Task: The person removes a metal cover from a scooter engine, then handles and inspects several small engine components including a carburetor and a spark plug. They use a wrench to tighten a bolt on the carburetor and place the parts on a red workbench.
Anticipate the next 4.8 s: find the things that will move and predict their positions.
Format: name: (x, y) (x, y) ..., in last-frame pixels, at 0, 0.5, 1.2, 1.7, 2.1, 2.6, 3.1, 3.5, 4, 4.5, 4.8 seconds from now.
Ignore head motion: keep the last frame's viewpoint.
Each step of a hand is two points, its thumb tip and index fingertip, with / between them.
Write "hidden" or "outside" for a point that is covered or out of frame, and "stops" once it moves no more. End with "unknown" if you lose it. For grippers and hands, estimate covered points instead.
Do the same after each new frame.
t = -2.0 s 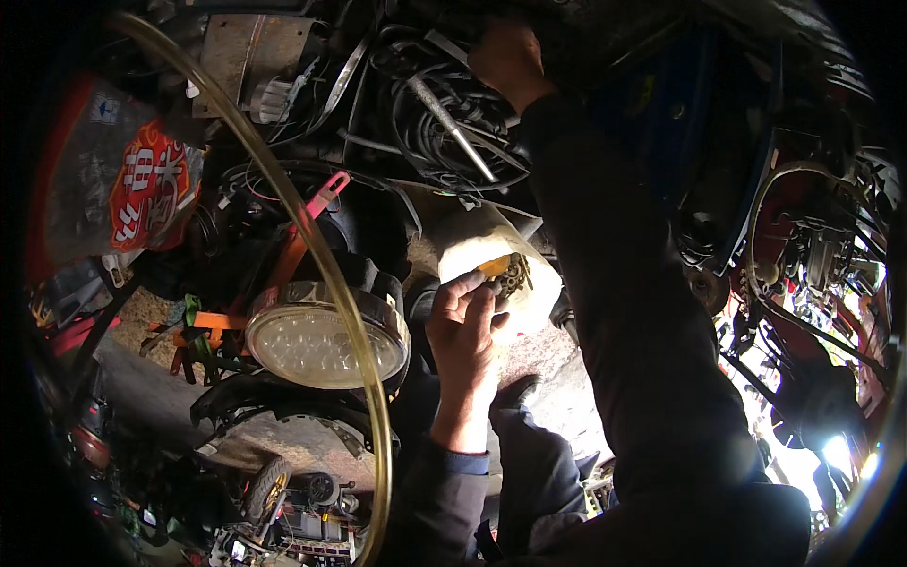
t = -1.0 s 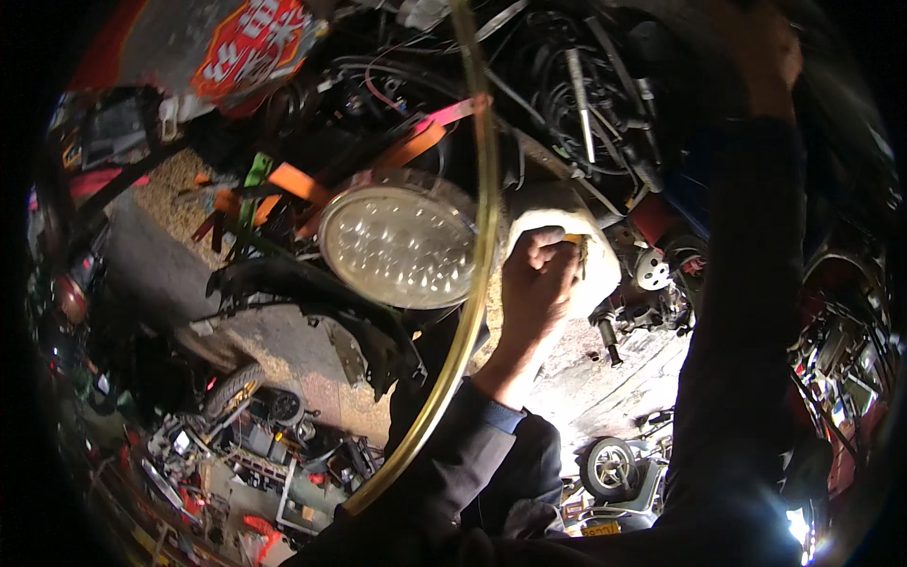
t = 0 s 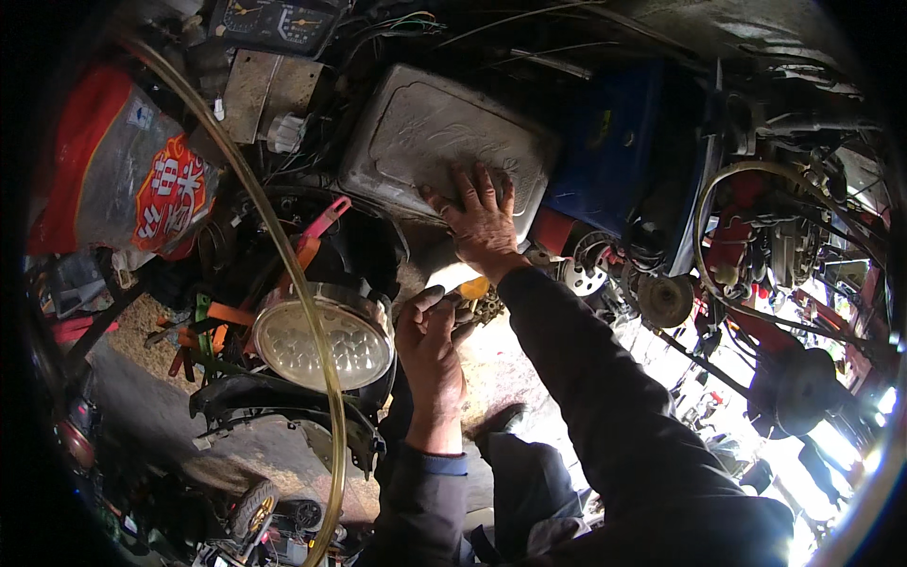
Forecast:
metal box with embossed lid: (451, 153) (468, 124) (476, 126) (476, 126) (476, 126) (476, 126) (476, 126) (476, 126) hidden hidden hidden
scooter fairing with round headlight: (300, 376) (300, 376) (300, 376) (300, 376) (341, 371) (333, 379) (342, 375) (341, 376) (364, 337) (454, 101) (434, 130)
left hand: (442, 305)/(440, 289) (445, 323)/(441, 305) (463, 392)/(457, 380) (278, 445)/(278, 436) (267, 397)/(272, 386) (254, 408)/(256, 392) (248, 388)/(256, 371) (242, 394)/(253, 373) (218, 350)/(237, 318) (298, 156)/(329, 137) (336, 185)/(343, 160)
right hand: (455, 220)/(426, 190) (472, 181)/(448, 135) (465, 378)/(457, 358) (412, 388)/(415, 345) (415, 311)/(410, 296) (404, 324)/(392, 307) (425, 312)/(411, 295) (429, 316)/(407, 306) (593, 267)/(571, 248) (653, 89)/(635, 78) (652, 107)/(626, 96)

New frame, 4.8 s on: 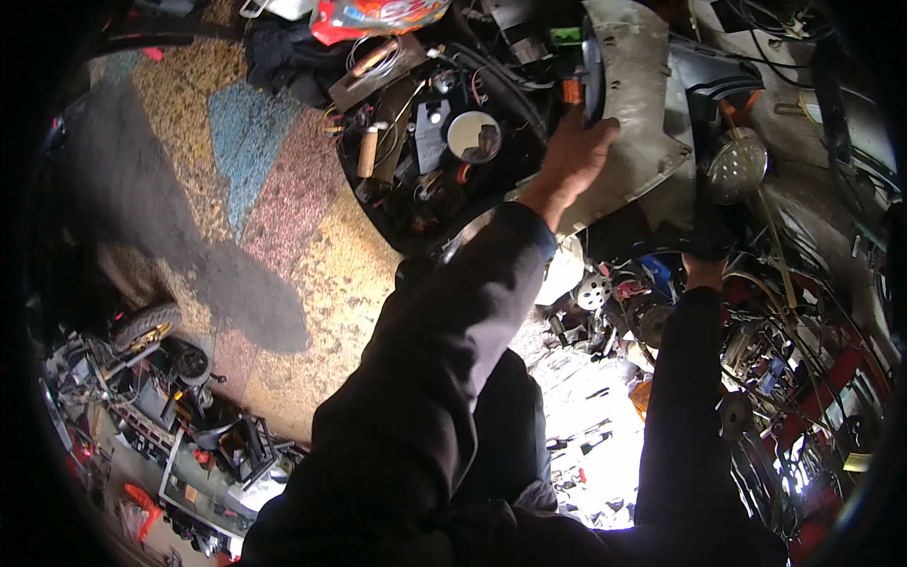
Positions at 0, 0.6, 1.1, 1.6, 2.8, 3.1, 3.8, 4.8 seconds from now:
scooter fairing with round headlight: (659, 149) (688, 180) stops
left hand: (616, 126)/(600, 112) (551, 348)/(550, 319) (440, 363)/(442, 325) (441, 396)/(440, 362) (656, 514)/(671, 478) (705, 521)/(720, 501) unknown
right hand: (721, 219)/(710, 205) (667, 294)/(670, 285) (551, 388)/(552, 372) (590, 435)/(579, 423) (619, 470)/(611, 451) (630, 470)/(621, 457) (635, 494)/(627, 484) (618, 522)/(610, 513)

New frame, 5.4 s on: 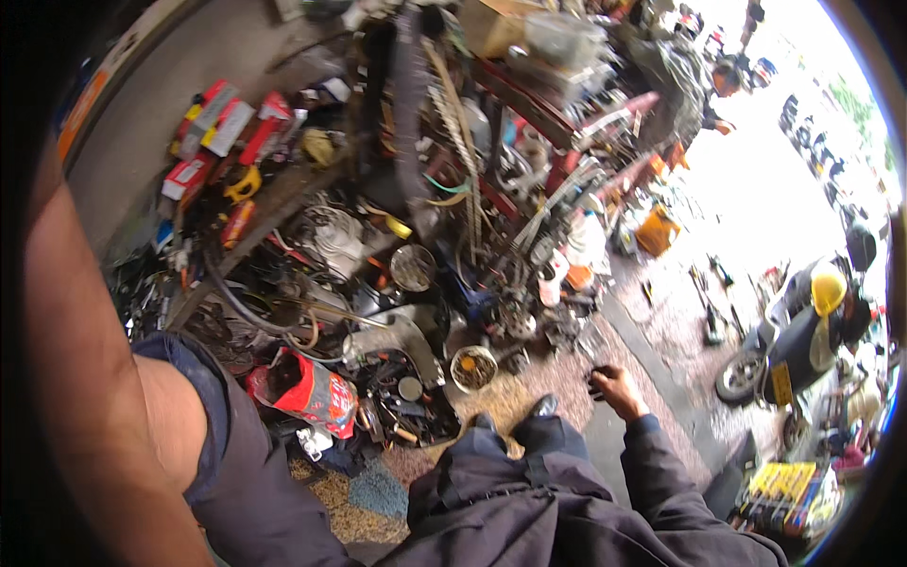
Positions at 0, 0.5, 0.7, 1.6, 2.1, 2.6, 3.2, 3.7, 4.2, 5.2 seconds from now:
right hand: (594, 377)/(590, 376) (637, 409)/(631, 409) (654, 413)/(648, 414) (668, 417)/(662, 420) (674, 416)/(669, 419) (682, 408)/(676, 410) (592, 366)/(590, 370) (576, 376)/(576, 374) (576, 366)/(574, 365) (616, 316)/(613, 316)

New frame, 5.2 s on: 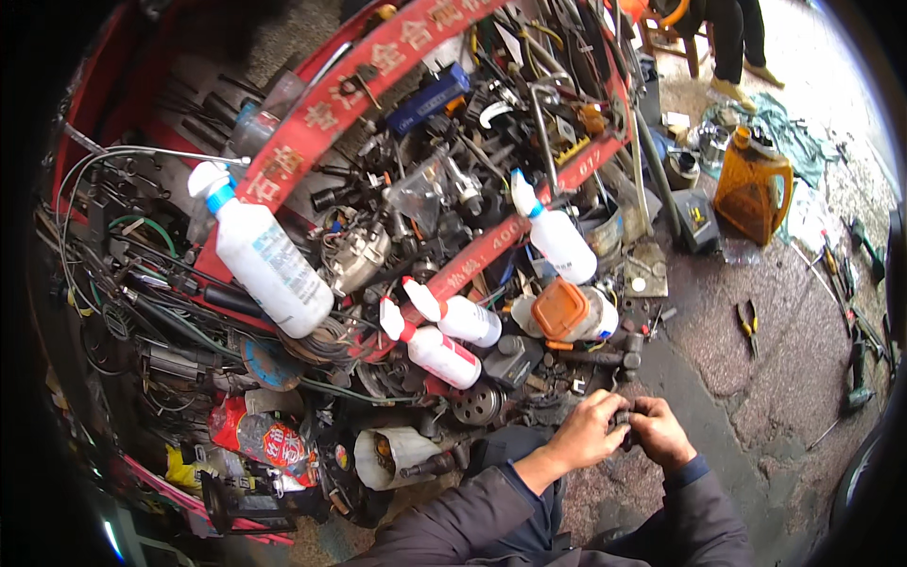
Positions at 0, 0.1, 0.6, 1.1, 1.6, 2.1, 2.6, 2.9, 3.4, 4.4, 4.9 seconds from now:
small metal bushing: (621, 418) (621, 411) (624, 408) (621, 409) (635, 400) (639, 387) (628, 360) (562, 331) (577, 297) (479, 323) (427, 382)
left hand: (624, 424)/(626, 404) (624, 414)/(623, 394) (620, 418)/(623, 389) (619, 416)/(616, 399) (631, 411)/(631, 402) (636, 395)/(638, 397) (629, 369)/(630, 369) (569, 337)/(570, 329) (593, 303)/(589, 292) (501, 329)/(476, 313) (429, 377)/(419, 367)
right hand: (629, 416)/(622, 416) (636, 406)/(626, 413) (632, 406)/(628, 414) (627, 412)/(627, 412) (640, 401)/(634, 408) (645, 395)/(642, 399) (633, 363)/(630, 368) (570, 321)/(576, 328) (590, 280)/(594, 292) (481, 319)/(495, 318) (433, 332)/(435, 329)

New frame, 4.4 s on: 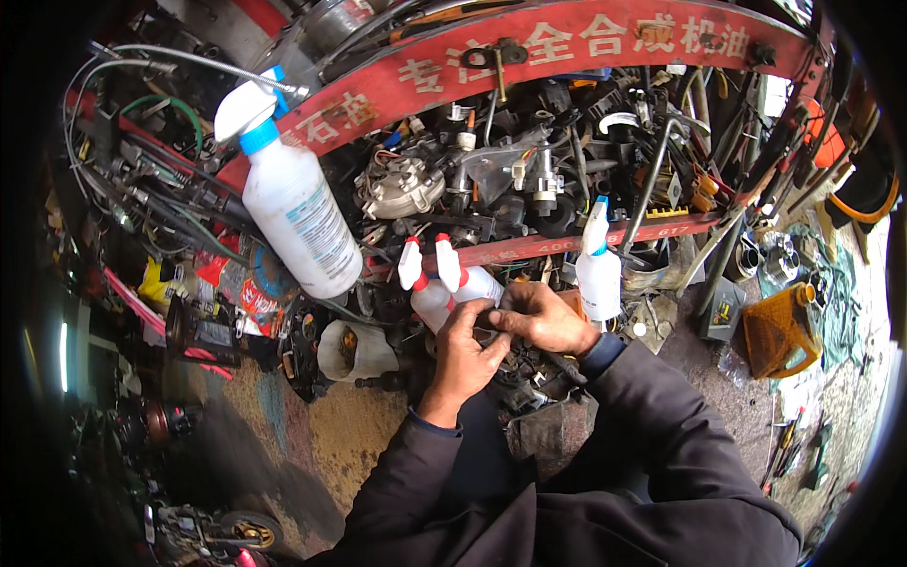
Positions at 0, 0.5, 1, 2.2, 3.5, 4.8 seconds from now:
small metal bushing: (489, 318) (417, 352) (398, 362) (402, 356) (403, 373) (398, 374)
silver cast engine cover: (401, 187) (401, 187) (401, 187) (401, 187) (383, 168) (371, 197)
left hand: (505, 331)/(491, 305) (421, 350)/(417, 332) (406, 363)/(401, 348) (397, 363)/(400, 341) (383, 348)/(397, 352) (380, 348)/(394, 354)
right hand: (492, 320)/(504, 322) (444, 303)/(446, 296) (419, 215)/(422, 181) (429, 156)/(433, 134) (398, 190)/(400, 148) (380, 225)/(379, 187)

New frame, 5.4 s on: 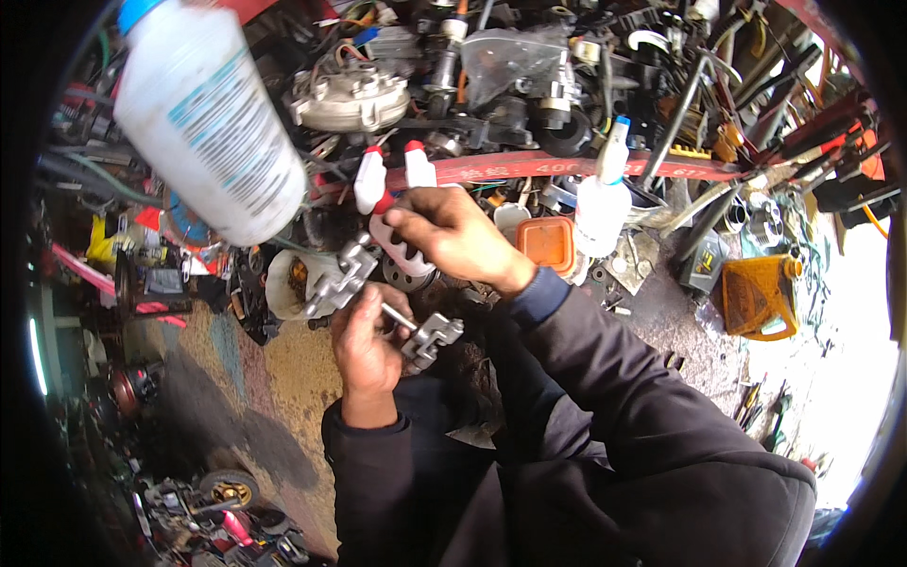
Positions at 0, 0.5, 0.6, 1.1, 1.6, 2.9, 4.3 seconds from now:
small metal bushing: (388, 287) (420, 248) (418, 244) (420, 251) (416, 252) (423, 253) (443, 226)
metal shaft with forked joint ends: (390, 309) (411, 315) (409, 313) (407, 317) (406, 321) (405, 321) (395, 309)
left hand: (366, 288)/(391, 301) (405, 288)/(425, 305) (406, 287)/(427, 304) (410, 293)/(426, 312) (411, 297)/(425, 317) (409, 294)/(421, 315) (389, 286)/(403, 304)
right hand: (389, 219)/(391, 230) (411, 229)/(412, 250) (415, 229)/(413, 241) (426, 241)/(416, 230) (424, 255)/(414, 237) (424, 257)/(418, 244) (463, 219)/(445, 207)

